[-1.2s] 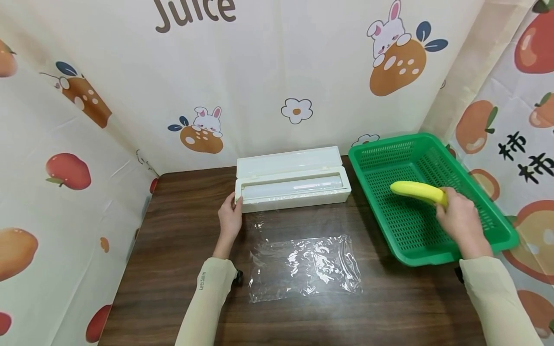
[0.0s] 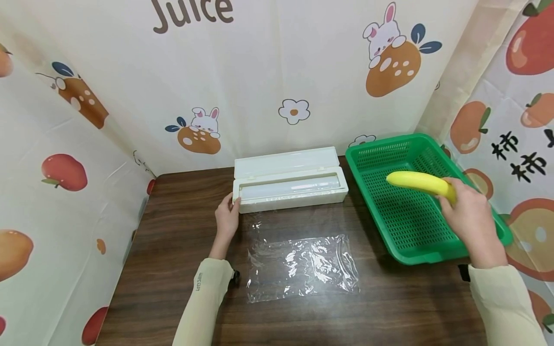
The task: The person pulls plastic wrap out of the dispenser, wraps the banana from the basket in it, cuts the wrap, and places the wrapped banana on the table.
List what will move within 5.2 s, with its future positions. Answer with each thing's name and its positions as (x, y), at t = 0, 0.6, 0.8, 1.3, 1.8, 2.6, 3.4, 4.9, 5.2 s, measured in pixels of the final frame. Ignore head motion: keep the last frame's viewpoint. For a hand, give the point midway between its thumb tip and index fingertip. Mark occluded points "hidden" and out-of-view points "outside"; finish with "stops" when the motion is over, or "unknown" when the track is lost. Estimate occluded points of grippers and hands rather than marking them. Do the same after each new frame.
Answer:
yellow banana bunch: (422, 183) (419, 181) (417, 182) (410, 182) (398, 182) (378, 184) (357, 191) (313, 233) (307, 242)
right hand: (447, 189) (442, 188) (440, 188) (432, 188) (419, 187) (398, 188) (376, 194) (332, 231) (325, 240)

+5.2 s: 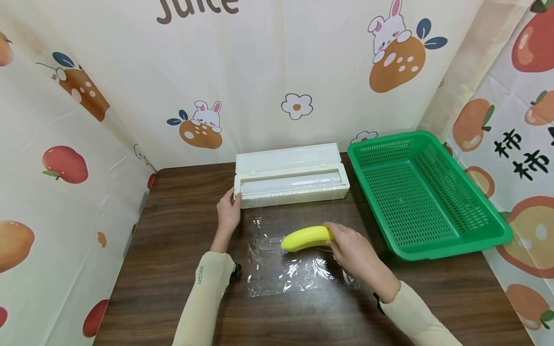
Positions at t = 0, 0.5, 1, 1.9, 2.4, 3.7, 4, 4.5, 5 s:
yellow banana bunch: (308, 237) (304, 250) (304, 255) (309, 255) stops
left hand: (237, 190) (237, 190) (237, 190) (237, 190) (233, 188) (267, 260) (261, 279) (258, 290) (258, 293)
right hand: (326, 236) (319, 246) (313, 248) (320, 243) (328, 256) (331, 251) (331, 251) (336, 255) (350, 281)

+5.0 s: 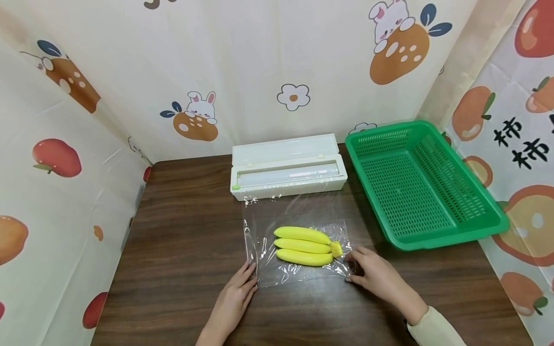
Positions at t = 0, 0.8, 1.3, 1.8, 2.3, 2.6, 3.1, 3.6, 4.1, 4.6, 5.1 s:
clear plastic wrap sheet: (298, 244) (298, 243) (299, 238) (299, 233) (301, 233) (301, 231) (301, 231) (300, 230) stops
left hand: (256, 286) (258, 283) (262, 263) (278, 243) (292, 234) (290, 227) (287, 225) (283, 225) (278, 223) (296, 255) (293, 252)
right hand: (348, 273) (349, 280) (344, 270) (336, 262) (332, 251) (332, 245) (336, 244) (330, 242) (330, 240) (329, 238) (327, 236)

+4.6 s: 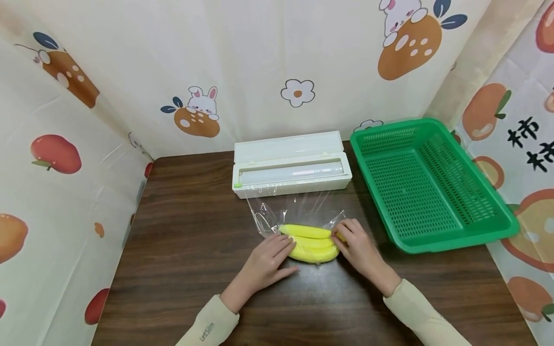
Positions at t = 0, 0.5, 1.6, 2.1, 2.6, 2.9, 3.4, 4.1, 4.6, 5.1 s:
yellow banana bunch: (310, 243) (309, 242) (308, 226) (306, 216) (305, 211) (306, 211) (305, 211) stops
clear plastic wrap sheet: (302, 230) (301, 227) (299, 216) (299, 211) (299, 208) (299, 208) (299, 207) (298, 206) (290, 209) (290, 209)
left hand: (298, 256) (295, 252) (290, 227) (288, 210) (288, 204) (289, 203) (287, 202) (280, 202) (259, 196) (234, 187)
right hand: (332, 238) (330, 238) (326, 228) (326, 214) (325, 205) (328, 205) (327, 205) (327, 200) (310, 181) (268, 166)

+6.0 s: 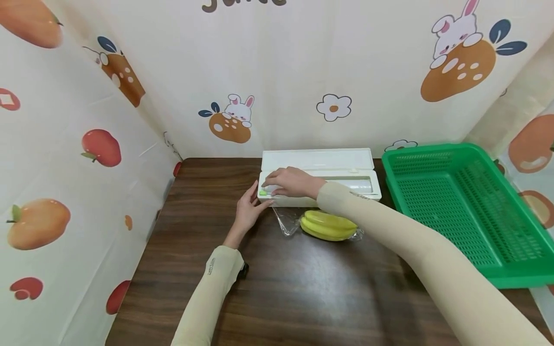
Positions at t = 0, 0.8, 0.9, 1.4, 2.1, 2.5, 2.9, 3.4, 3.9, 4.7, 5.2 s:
small green cutter slider: (263, 193) (264, 194) (265, 194) (267, 194) (268, 194) (270, 195) (270, 194) (279, 194) stops
right hand: (267, 192) (265, 195) (265, 195) (267, 195) (269, 195) (270, 195) (271, 195) (278, 195) stops

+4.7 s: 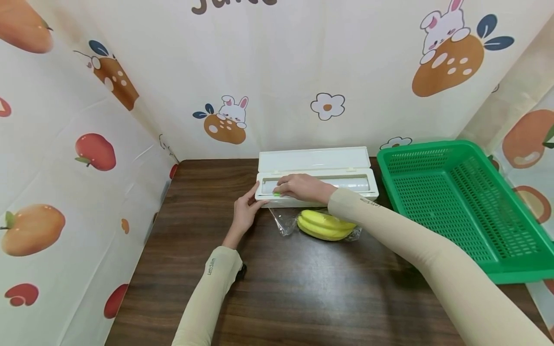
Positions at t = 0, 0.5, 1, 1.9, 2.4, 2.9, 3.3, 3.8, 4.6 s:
small green cutter slider: (277, 194) (278, 194) (280, 194) (283, 194) (286, 193) (292, 193) (294, 194) (296, 194) (299, 194)
right hand: (277, 196) (278, 195) (279, 195) (284, 195) (287, 195) (292, 195) (294, 195) (296, 195) (300, 195)

